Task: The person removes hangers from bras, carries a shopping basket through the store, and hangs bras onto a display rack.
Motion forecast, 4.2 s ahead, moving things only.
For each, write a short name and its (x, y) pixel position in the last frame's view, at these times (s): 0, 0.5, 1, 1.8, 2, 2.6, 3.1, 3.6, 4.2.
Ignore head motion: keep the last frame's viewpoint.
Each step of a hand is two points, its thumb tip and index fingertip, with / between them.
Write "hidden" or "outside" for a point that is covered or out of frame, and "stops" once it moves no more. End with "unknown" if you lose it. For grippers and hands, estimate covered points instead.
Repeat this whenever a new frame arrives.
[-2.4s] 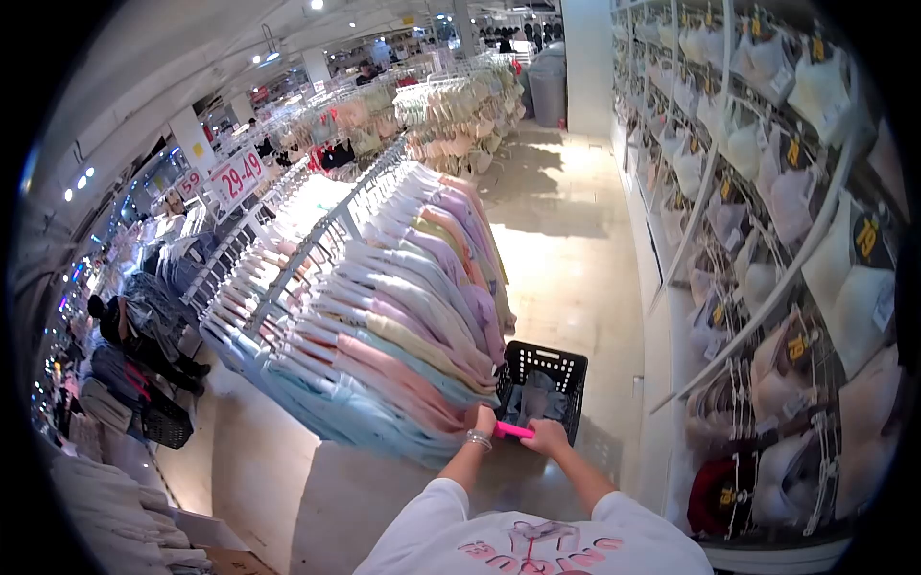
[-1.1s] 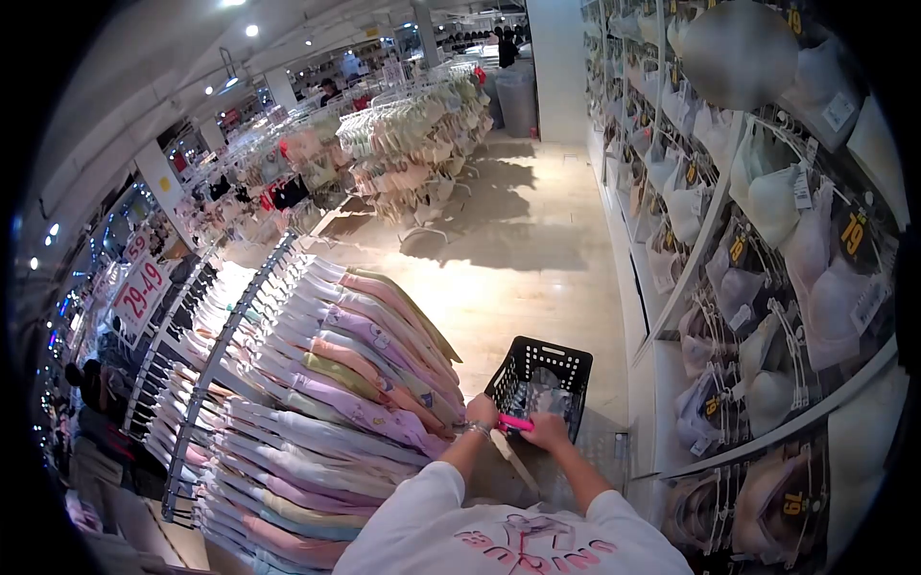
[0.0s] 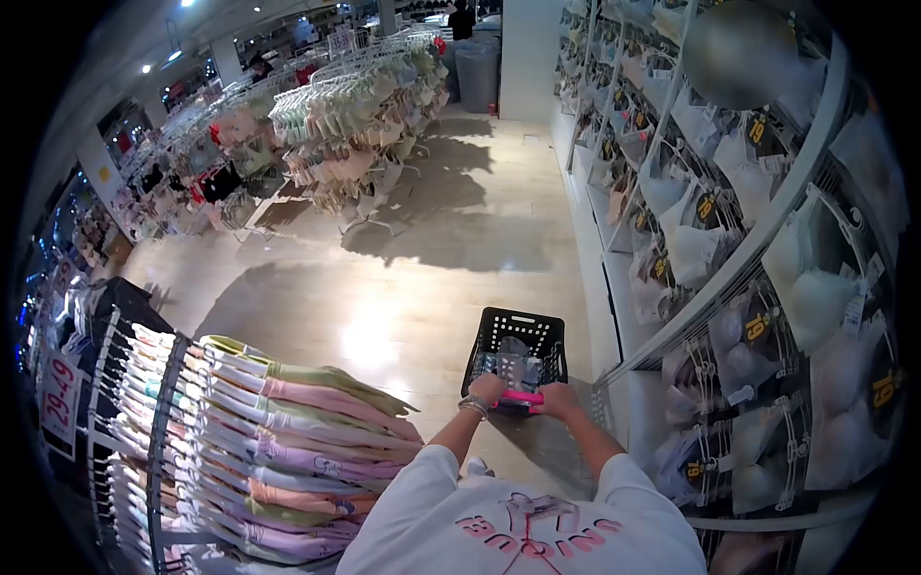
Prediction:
black shopping basket with pink handle: (517, 356) (524, 306) (542, 257) (521, 208) (515, 200) (511, 173) (516, 156) (515, 146) (502, 133)
left hand: (500, 384)/(495, 389) (510, 335)/(504, 341) (518, 290)/(515, 294) (508, 224)/(505, 236) (504, 211)/(500, 222) (510, 181)/(508, 193) (512, 167)/(509, 178) (507, 156)/(504, 167) (495, 140)/(494, 149)
right hand: (532, 407)/(542, 396) (537, 355)/(549, 345) (551, 294)/(559, 288) (535, 237)/(540, 233) (528, 224)/(533, 221) (531, 199)/(539, 194) (535, 174)/(539, 169) (530, 161)/(533, 157) (516, 146)/(520, 144)

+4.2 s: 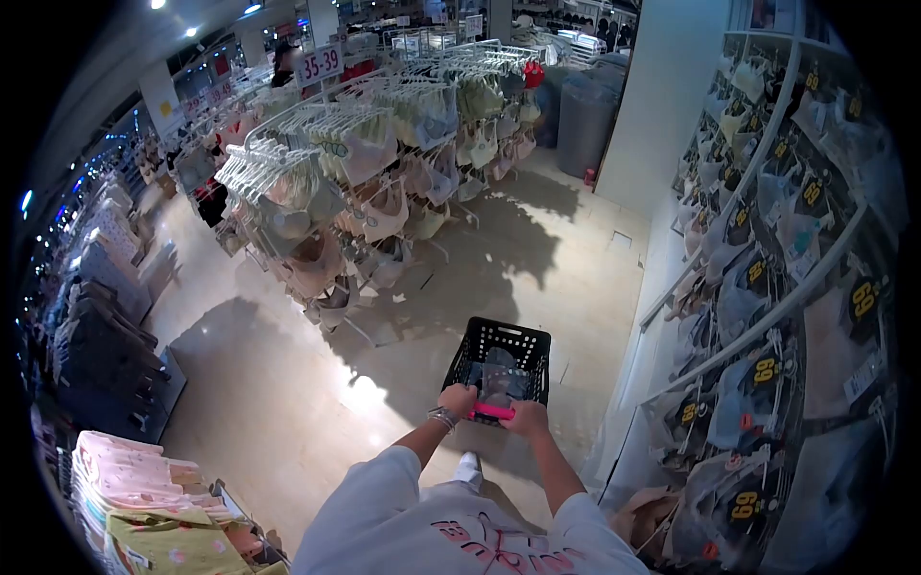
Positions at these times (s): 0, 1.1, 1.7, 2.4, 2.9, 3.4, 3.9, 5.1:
black shopping basket with pink handle: (498, 368) (541, 253) (527, 224) (506, 189) (509, 173) (521, 153) (510, 146) (500, 151)
left hand: (472, 386)/(466, 396) (503, 284)/(499, 297) (503, 259)/(500, 273) (484, 216)/(481, 226) (490, 195)/(488, 202) (500, 178)/(498, 185) (507, 168)/(506, 175) (443, 129)/(440, 134)
right hand: (501, 419)/(514, 412) (534, 300)/(542, 293) (532, 269)/(538, 263) (507, 231)/(514, 228) (510, 209)/(518, 208) (522, 188)/(528, 186) (524, 179)/(533, 176) (506, 158)/(511, 162)

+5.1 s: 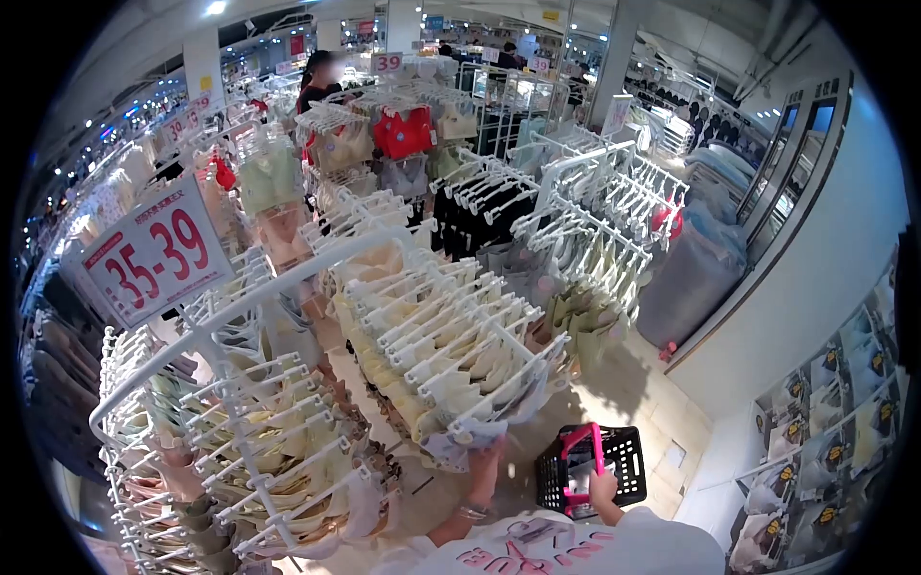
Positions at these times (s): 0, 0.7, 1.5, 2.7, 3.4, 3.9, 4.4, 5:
black shopping basket with pink handle: (591, 467) (627, 460) (692, 412) stops
light blue bra on white hanger: (492, 423) (491, 416) (514, 417) stops
left hand: (501, 439)/(493, 433) (483, 420)/(486, 426) (500, 444)/(504, 445) (484, 446)/(485, 445) (487, 440)/(486, 435) (483, 453)/(472, 440) (483, 449)/(471, 435) (475, 449)/(465, 435)
right hand: (593, 472)/(598, 476) (589, 448)/(592, 452) (512, 436)/(513, 419) (501, 469)/(488, 453) (502, 436)/(499, 419) (509, 425)/(495, 418) (501, 428)/(493, 426) (507, 444)/(490, 426)

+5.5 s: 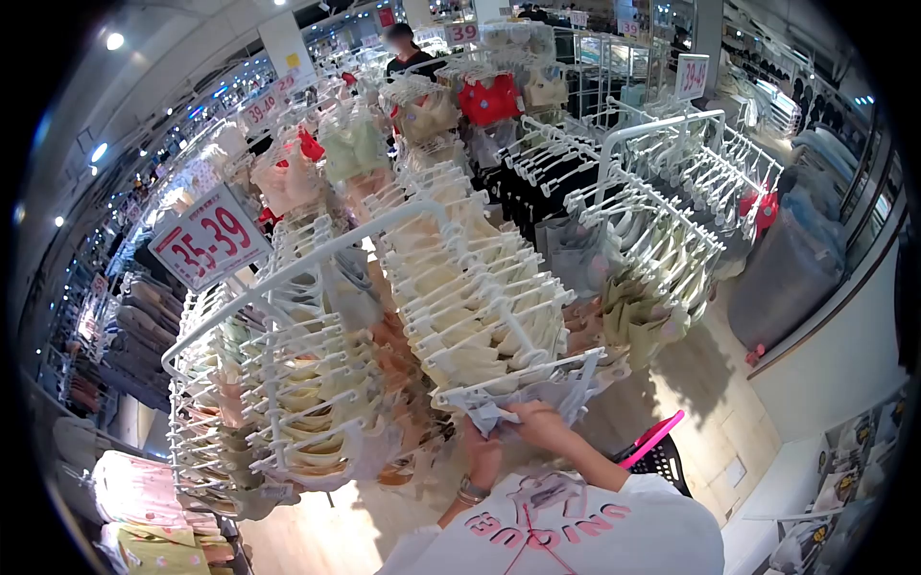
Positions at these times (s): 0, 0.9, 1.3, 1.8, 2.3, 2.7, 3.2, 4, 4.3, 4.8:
pale lilac bra on white hanger: (334, 464) (334, 464) (334, 464) (334, 464) (334, 464) (334, 464) (334, 464) (290, 499) (292, 496) (311, 503)
left hand: (495, 424)/(481, 405) (495, 427)/(495, 418) (488, 428)/(485, 417) (508, 433)/(488, 418) (519, 432)/(487, 419) (524, 444)/(501, 430) (450, 480)/(435, 478) (350, 473)/(363, 462) (349, 470)/(363, 464) (366, 473)/(372, 465)
right hand: (506, 426)/(503, 408) (501, 416)/(503, 396) (509, 412)/(504, 402) (499, 426)/(491, 413) (506, 428)/(493, 419) (517, 420)/(512, 411) (496, 452)/(491, 434) (356, 489)/(336, 479) (353, 480)/(346, 472) (372, 476)/(365, 471)

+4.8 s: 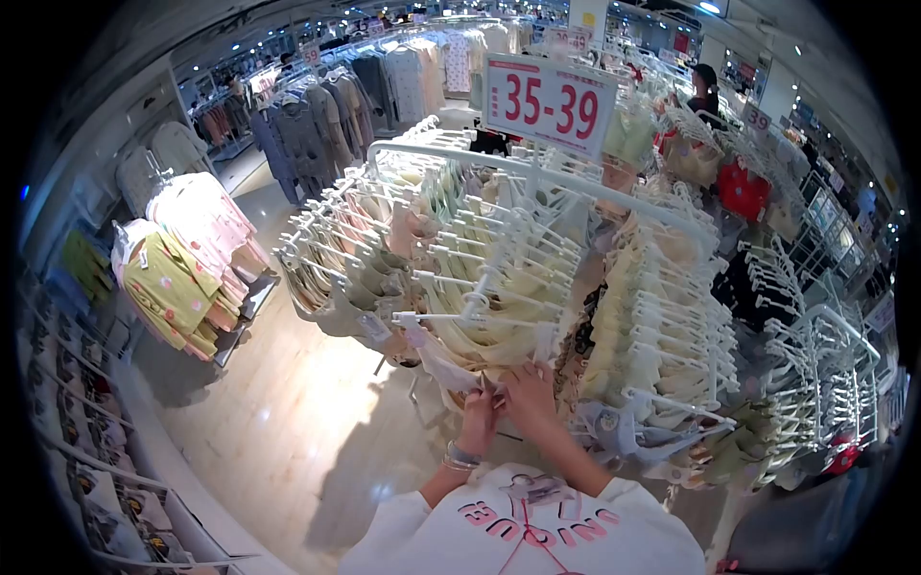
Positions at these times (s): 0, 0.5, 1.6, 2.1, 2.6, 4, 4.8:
pale lilac bra on white hanger: (472, 374) (489, 386) (465, 377) (463, 380) (472, 381) (521, 364) (521, 364)
left hand: (490, 383)/(499, 382) (486, 395)/(490, 390) (487, 393)/(494, 383) (489, 387)/(492, 377) (489, 389)/(488, 379) (576, 448)/(577, 431) (579, 458)/(578, 449)
right hand: (507, 391)/(505, 382) (488, 395)/(488, 389) (493, 388)/(497, 383) (485, 390)/(484, 378) (493, 399)/(490, 388) (593, 484)/(597, 483) (608, 458)/(611, 455)

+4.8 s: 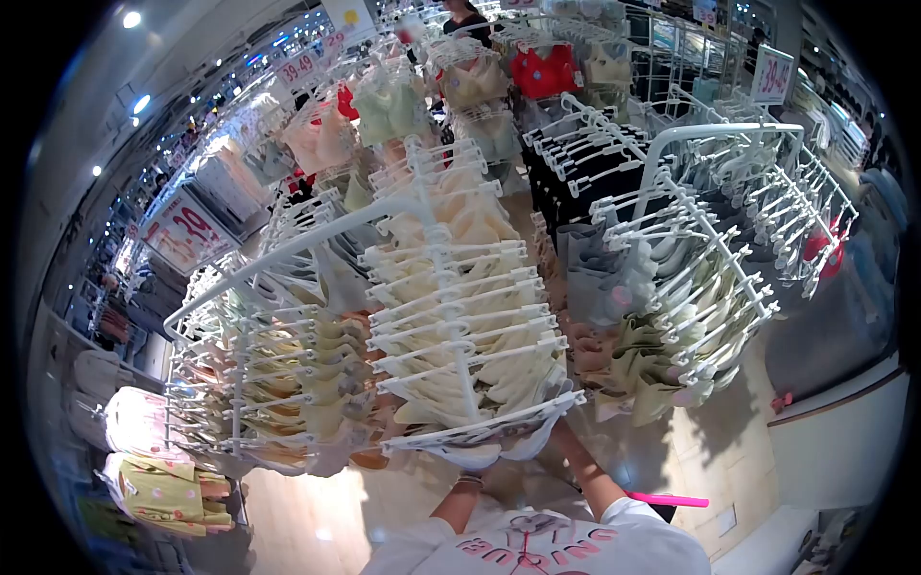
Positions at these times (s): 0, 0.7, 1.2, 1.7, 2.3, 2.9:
dusty mauve bra on hanger: (511, 477) (527, 465) (525, 463) (516, 471) (512, 469) (510, 462)
left hand: (503, 454)/(500, 444) (505, 465)/(497, 454) (504, 464)/(506, 468) (478, 463)/(492, 466) (466, 460)/(478, 452) (481, 456)/(490, 442)
right hand: (541, 432)/(543, 426) (530, 436)/(532, 429) (538, 451)/(540, 448) (542, 456)/(541, 457) (547, 448)/(546, 452) (528, 451)/(516, 462)

